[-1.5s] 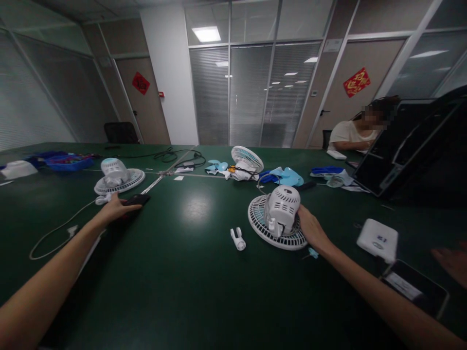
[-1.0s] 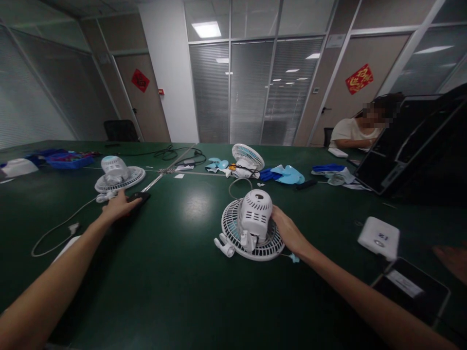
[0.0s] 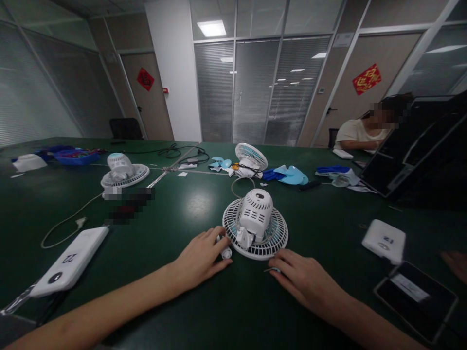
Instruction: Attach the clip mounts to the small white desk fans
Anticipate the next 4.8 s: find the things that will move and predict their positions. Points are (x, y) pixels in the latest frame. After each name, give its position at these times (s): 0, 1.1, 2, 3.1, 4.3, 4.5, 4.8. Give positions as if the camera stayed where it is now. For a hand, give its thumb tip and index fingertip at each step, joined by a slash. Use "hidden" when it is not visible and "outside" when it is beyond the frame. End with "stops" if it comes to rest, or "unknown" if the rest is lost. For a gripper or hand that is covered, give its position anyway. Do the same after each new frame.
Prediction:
white plastic clip mount: (225, 251) (224, 251) (236, 246) stops
screw with light blue knob: (276, 269) (264, 254) (261, 246) hidden (245, 238) stops
left hand: (231, 266)/(235, 247) (229, 259)/(232, 246) (233, 252)/(240, 243) (235, 254)/(237, 231) (233, 252)/(236, 230) stops
right hand: (277, 274)/(268, 269) (259, 261)/(256, 249) (256, 252)/(257, 242) (255, 246)/(242, 234) (255, 244)/(248, 238) (260, 247)/(247, 237) (262, 248)/(249, 237)

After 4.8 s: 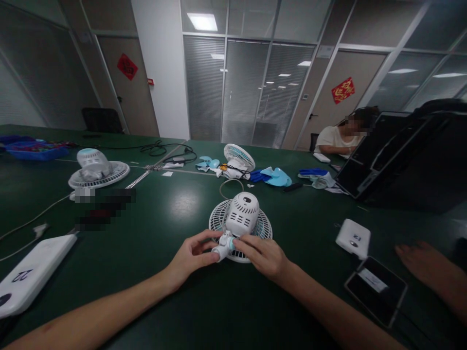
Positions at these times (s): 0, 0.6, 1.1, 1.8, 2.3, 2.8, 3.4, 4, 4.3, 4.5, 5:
small white desk fan: (242, 222) (242, 222) (242, 222) (242, 222) (242, 222) (242, 222) (242, 222) (242, 222) (241, 220) (241, 220) (208, 200)
screw with light blue knob: (231, 243) (233, 243) (235, 244) (236, 242) (233, 242) (232, 245) (232, 245) (233, 245) (231, 244) (224, 237) (183, 200)
left hand: (218, 257)/(224, 236) (220, 258)/(225, 236) (222, 261)/(226, 237) (221, 261)/(225, 238) (221, 261)/(225, 239) (220, 261)/(225, 238) (221, 262)/(225, 239) (221, 260)/(225, 239) (222, 263)/(225, 231) (220, 255)/(223, 217) (190, 203)/(188, 194)
right hand: (248, 252)/(235, 242) (246, 251)/(238, 243) (246, 253)/(238, 244) (243, 250)/(240, 245) (246, 251)/(237, 245) (241, 252)/(236, 245) (242, 251)/(239, 247) (242, 251)/(236, 244) (238, 249)/(238, 247) (241, 250)/(236, 245) (256, 243)/(247, 237)

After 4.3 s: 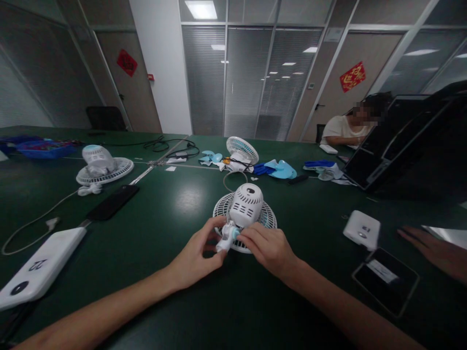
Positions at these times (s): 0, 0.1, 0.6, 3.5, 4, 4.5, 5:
small white desk fan: (245, 212) (246, 212) (211, 193) (163, 163) (163, 163) (172, 171) (181, 179)
white plastic clip mount: (224, 242) (220, 234) hidden (143, 174) (143, 174) (165, 191) (196, 217)
screw with light blue knob: (235, 233) (227, 227) (187, 192) (147, 168) (147, 168) (163, 179) (182, 192)
left hand: (226, 253)/(229, 223) (224, 246)/(226, 208) (193, 195)/(192, 187) unknown
right hand: (243, 239)/(242, 238) (245, 241)/(240, 236) (261, 233)/(252, 228) (256, 231)/(249, 228) stops

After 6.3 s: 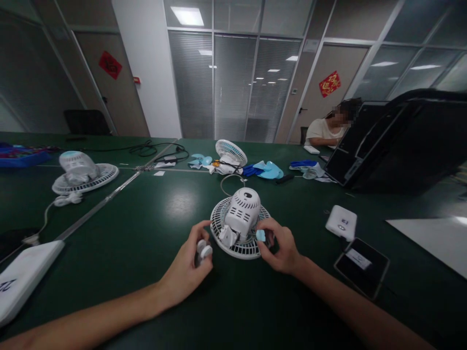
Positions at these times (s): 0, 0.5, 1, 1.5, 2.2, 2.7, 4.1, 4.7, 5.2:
white plastic clip mount: (204, 251) (214, 247) (226, 238) (222, 241) (229, 248) (225, 257) (226, 261) stops
screw with light blue knob: (260, 235) (253, 245) (244, 240) (238, 236) (235, 234) (232, 239) (233, 241) stops
left hand: (211, 252)/(212, 223) (220, 251)/(223, 237) (229, 237)/(226, 231) (222, 240)/(225, 229) (227, 245)/(227, 235) (227, 245)/(224, 237) (228, 247)/(225, 238) stops
right hand: (261, 243)/(259, 231) (254, 254)/(250, 239) (247, 247)/(241, 233) (242, 242)/(237, 229) (234, 243)/(239, 233) (238, 243)/(237, 239) (246, 245)/(237, 237) stops

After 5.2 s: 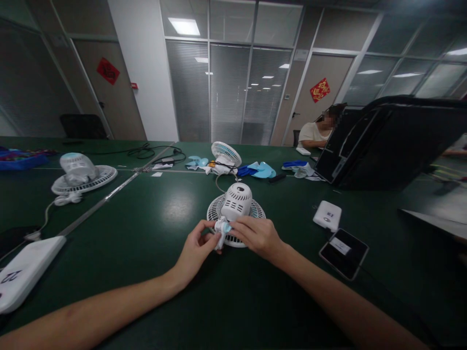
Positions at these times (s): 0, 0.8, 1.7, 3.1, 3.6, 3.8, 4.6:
small white desk fan: (236, 209) (236, 209) (236, 209) (236, 209) (237, 208) (228, 208) (136, 175)
screw with light blue knob: (228, 227) (227, 227) (226, 229) (226, 229) (227, 229) (200, 203) (121, 183)
left hand: (222, 235)/(220, 229) (221, 234)/(219, 229) (222, 234)/(219, 228) (222, 237)/(221, 217) (230, 240)/(233, 223) (207, 207)/(208, 202) (127, 184)/(116, 178)
right hand: (236, 233)/(231, 227) (237, 235)/(229, 227) (236, 236)/(229, 227) (234, 237)/(231, 232) (234, 231)/(234, 229) (245, 228)/(239, 224) (245, 222)/(241, 224)

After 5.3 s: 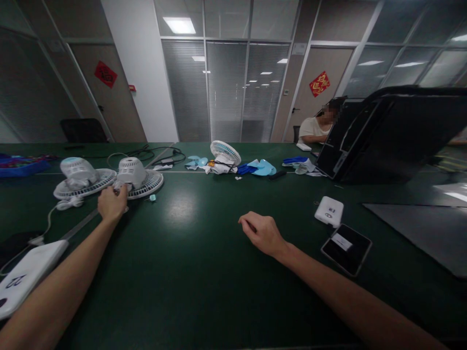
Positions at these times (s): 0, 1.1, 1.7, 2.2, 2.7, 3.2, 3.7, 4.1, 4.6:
white plastic clip mount: hidden (225, 229) (215, 256) (202, 290) (202, 290) (202, 290) (205, 234) (210, 239) (218, 241)
screw with light blue knob: (153, 197) hidden hidden (224, 243) (226, 238) (238, 242) (250, 217) (246, 219) hidden
right hand: (243, 222)/(240, 225) (237, 242)/(234, 240) (237, 248)/(231, 244) (222, 274)/(213, 268) (228, 255)/(220, 249) (232, 253)/(233, 238) (244, 228)/(247, 221) (246, 229)/(244, 223) (245, 232)/(240, 223)

